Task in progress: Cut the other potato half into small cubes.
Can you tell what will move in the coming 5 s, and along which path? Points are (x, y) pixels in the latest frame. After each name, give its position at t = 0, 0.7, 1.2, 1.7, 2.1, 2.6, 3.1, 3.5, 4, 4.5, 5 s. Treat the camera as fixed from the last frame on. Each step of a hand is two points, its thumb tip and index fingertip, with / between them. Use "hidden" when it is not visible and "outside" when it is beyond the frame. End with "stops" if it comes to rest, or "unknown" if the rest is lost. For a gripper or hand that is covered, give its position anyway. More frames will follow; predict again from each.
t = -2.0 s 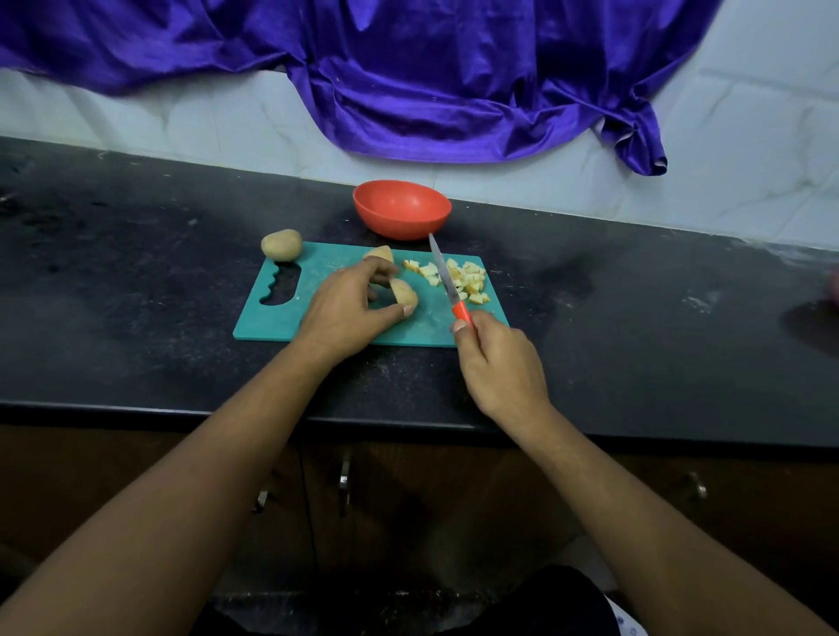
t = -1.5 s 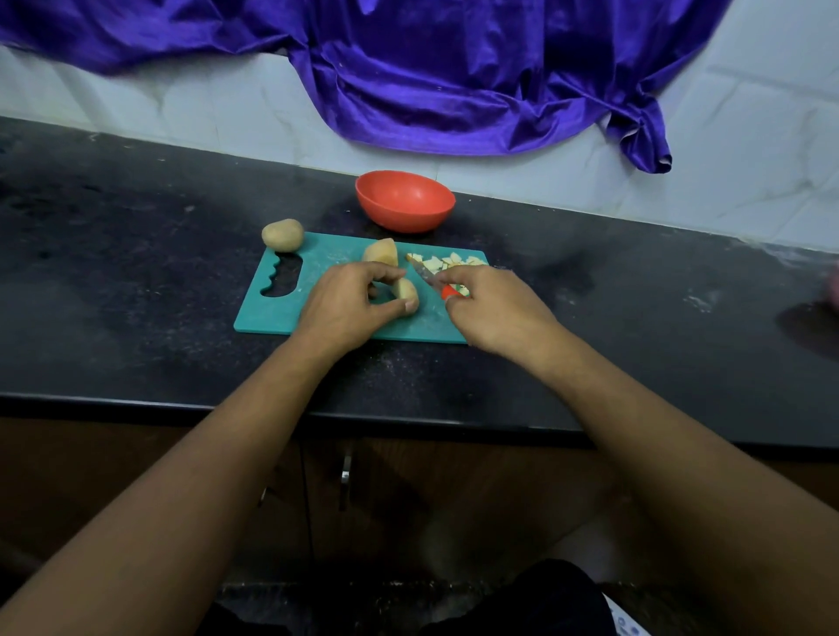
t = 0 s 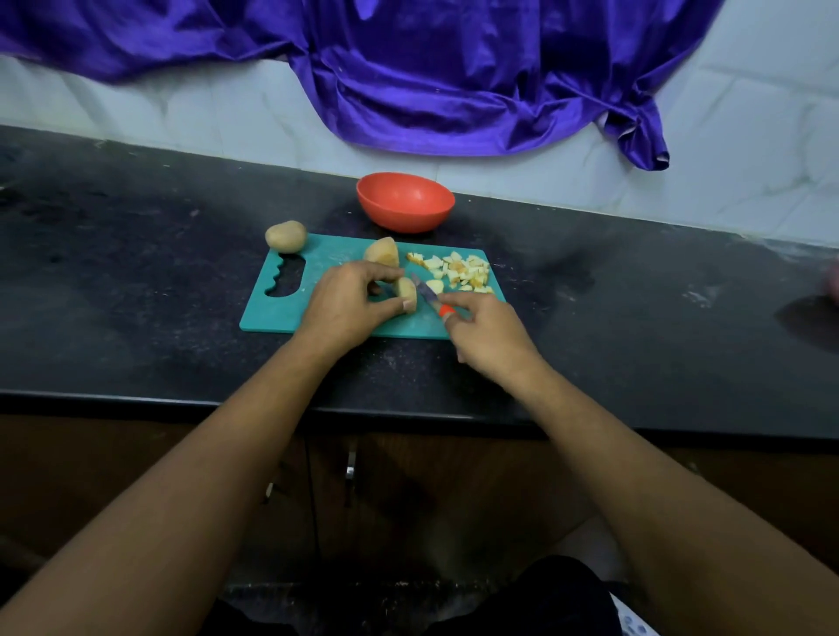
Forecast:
knife with orange handle: (435, 302) (423, 280) (409, 272) (416, 289) (413, 302) (424, 310) (416, 273) (414, 277) (421, 292) (415, 276) (406, 277)
right hand: (445, 309)/(435, 290) (439, 276)/(425, 283) (431, 260)/(424, 275) (413, 292)/(415, 286) (418, 324)/(408, 285) (432, 322)/(423, 292) (430, 280)/(414, 267) (429, 281)/(409, 273) (426, 298)/(416, 292) (428, 283)/(413, 269) (421, 287)/(406, 274)

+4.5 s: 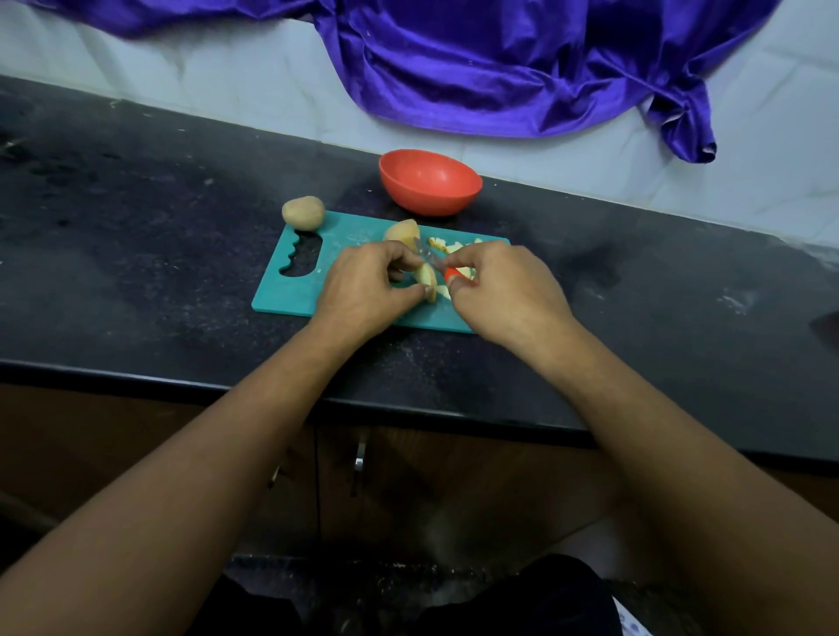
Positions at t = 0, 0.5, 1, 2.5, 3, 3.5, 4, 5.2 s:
knife with orange handle: (439, 264) (430, 264) (437, 284) (489, 277) (432, 285) (498, 270) (536, 258) (505, 270)
potato half: (427, 281) (427, 282) (426, 280) (438, 286) (408, 276) (407, 274) (398, 273) (452, 299)
left hand: (429, 288)/(420, 265) (426, 287)/(419, 266) (426, 287)/(420, 262) (423, 286)/(429, 278) (403, 278)/(416, 258) (409, 276)/(409, 244) (493, 288)/(507, 277) (454, 286)/(450, 284)
right hand: (454, 271)/(438, 256) (445, 276)/(430, 260) (440, 285)/(431, 265) (502, 290)/(497, 268) (439, 288)/(426, 264) (512, 290)/(508, 267) (542, 283)/(541, 260) (515, 292)/(513, 266)

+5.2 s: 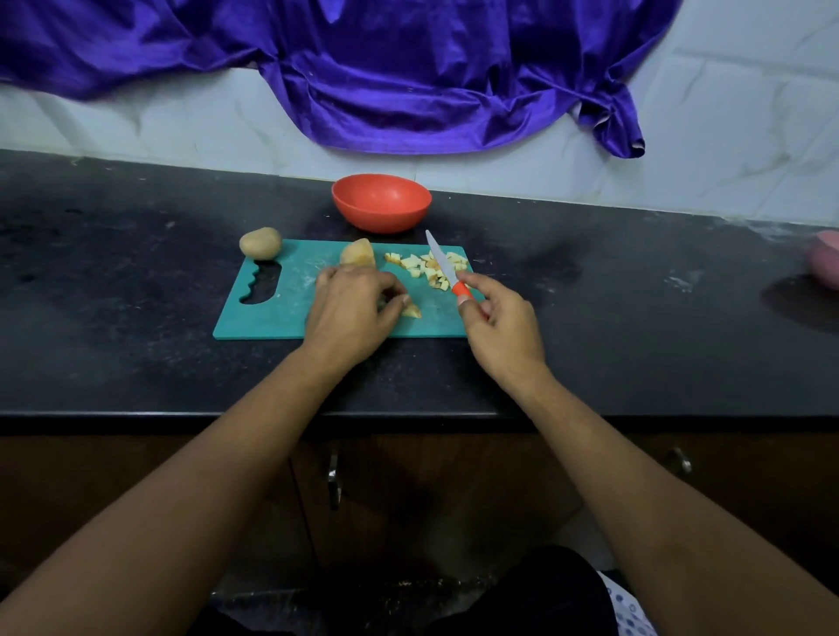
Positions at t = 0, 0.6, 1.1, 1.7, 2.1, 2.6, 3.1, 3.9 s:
knife with orange handle: (451, 275) (427, 295) (415, 301) (420, 300) (412, 306) (412, 305) (407, 294) (418, 296)
left hand: (405, 296)/(403, 294) (405, 298)/(398, 294) (404, 294)/(400, 294) (403, 294)/(398, 293) (401, 295)/(400, 296) (396, 298)/(398, 298) (395, 299)/(395, 304) (354, 289)/(371, 269)
right hand: (463, 294)/(459, 270) (438, 310)/(428, 275) (422, 310)/(417, 279) (430, 313)/(418, 280) (419, 332)/(412, 293) (420, 316)/(410, 284) (426, 327)/(416, 288) (444, 311)/(427, 285)

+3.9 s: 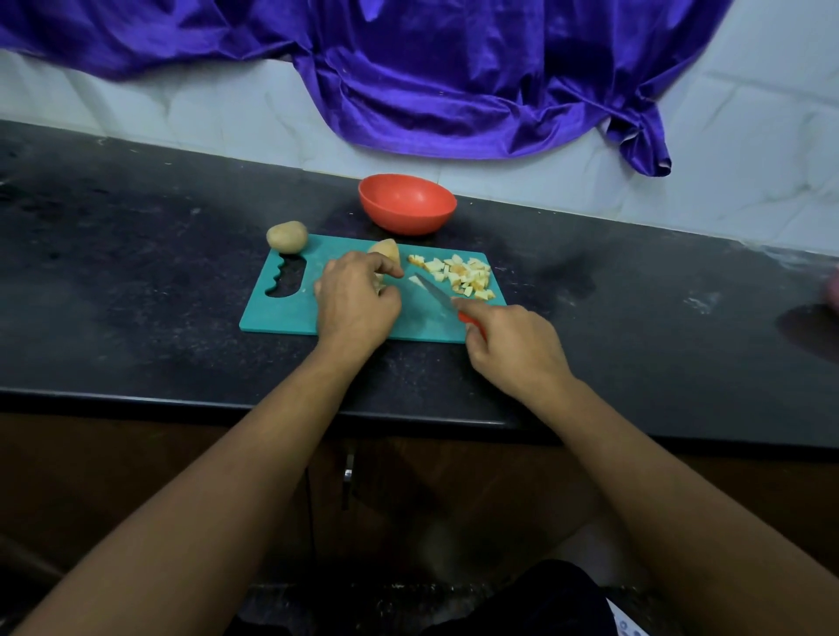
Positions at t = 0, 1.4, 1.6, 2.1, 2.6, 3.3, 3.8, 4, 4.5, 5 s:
knife with orange handle: (444, 300) (434, 315) (428, 313) (442, 310) (430, 318) (446, 308) (445, 285) (455, 280) stops
potato half: hidden hidden hidden hidden (384, 294) (382, 290) (373, 283) (368, 281) (365, 284) (419, 304)
left hand: (381, 289)/(399, 270) (417, 301)/(419, 303) (415, 299)/(413, 303) (392, 285)/(403, 280) (365, 279)/(386, 256) (370, 285)/(389, 266) (364, 284)/(386, 264) (374, 282)/(368, 254) (362, 283)/(356, 269) (414, 303)/(417, 289)
right hand: (471, 318)/(454, 291) (444, 324)/(435, 293) (441, 336)/(434, 297) (463, 328)/(446, 296) (454, 336)/(435, 307) (472, 325)/(450, 300) (469, 299)/(455, 279) (471, 296)/(465, 269) (473, 294)/(470, 273) (473, 293)/(471, 273)

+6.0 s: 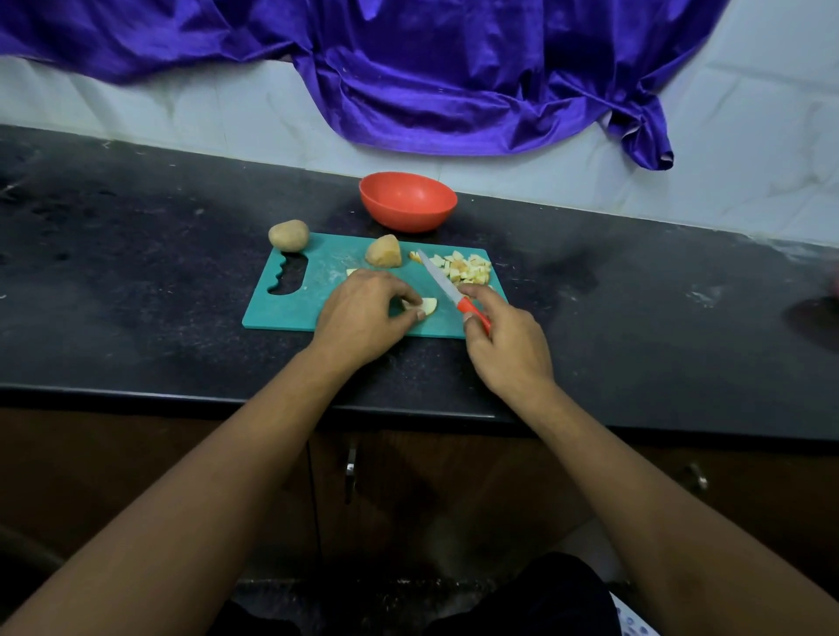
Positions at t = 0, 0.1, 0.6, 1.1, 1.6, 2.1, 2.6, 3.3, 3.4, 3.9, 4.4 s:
knife with orange handle: (451, 291) (447, 295) (442, 298) (444, 297) (444, 298) (438, 298) (419, 297) (424, 306) (422, 303) (428, 306) (409, 298)
left hand: (423, 306)/(418, 296) (421, 305)/(417, 297) (419, 306)/(414, 296) (407, 304)/(415, 298) (419, 303)/(410, 296) (410, 299)/(415, 295) (407, 300)/(411, 298) (410, 300)/(411, 297) (410, 300)/(411, 298) (401, 300)/(407, 302) (403, 302)/(405, 307)
right hand: (471, 311)/(461, 279) (466, 315)/(455, 281) (455, 319)/(448, 282) (458, 319)/(454, 282) (459, 320)/(455, 285) (451, 316)/(439, 282) (430, 331)/(428, 289) (436, 337)/(428, 299) (435, 331)/(424, 293) (439, 320)/(427, 285) (424, 331)/(415, 293)

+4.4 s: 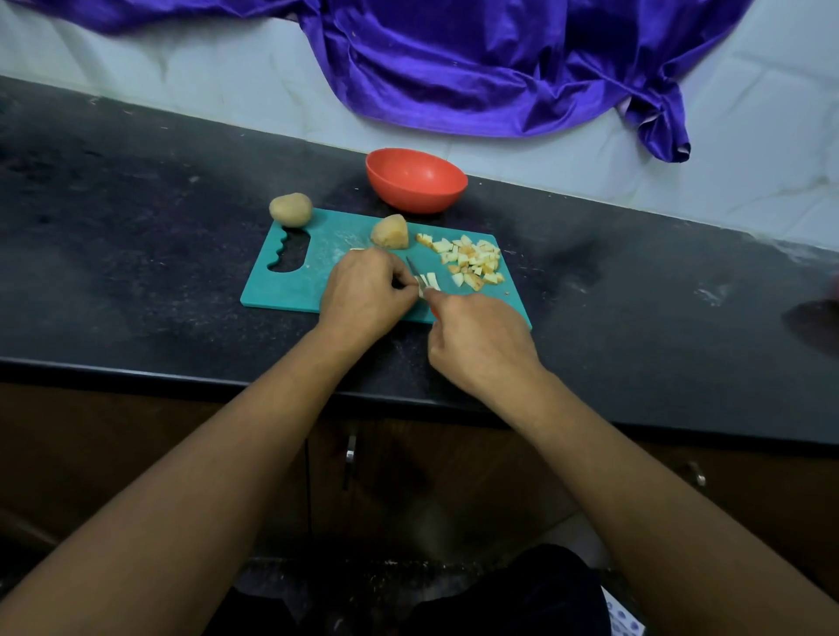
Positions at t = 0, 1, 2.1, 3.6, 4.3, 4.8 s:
knife with orange handle: (418, 282) (437, 291) (427, 301) (479, 268) (448, 284) (437, 291)
left hand: (410, 286)/(412, 291) (404, 283)/(413, 280) (402, 283)/(412, 285) (414, 291)/(425, 278) (433, 289)/(421, 272) (431, 287)/(418, 271)
right hand: (432, 318)/(424, 277) (448, 310)/(436, 271) (440, 324)/(429, 281) (487, 296)/(489, 259) (459, 308)/(454, 266) (448, 329)/(447, 275)

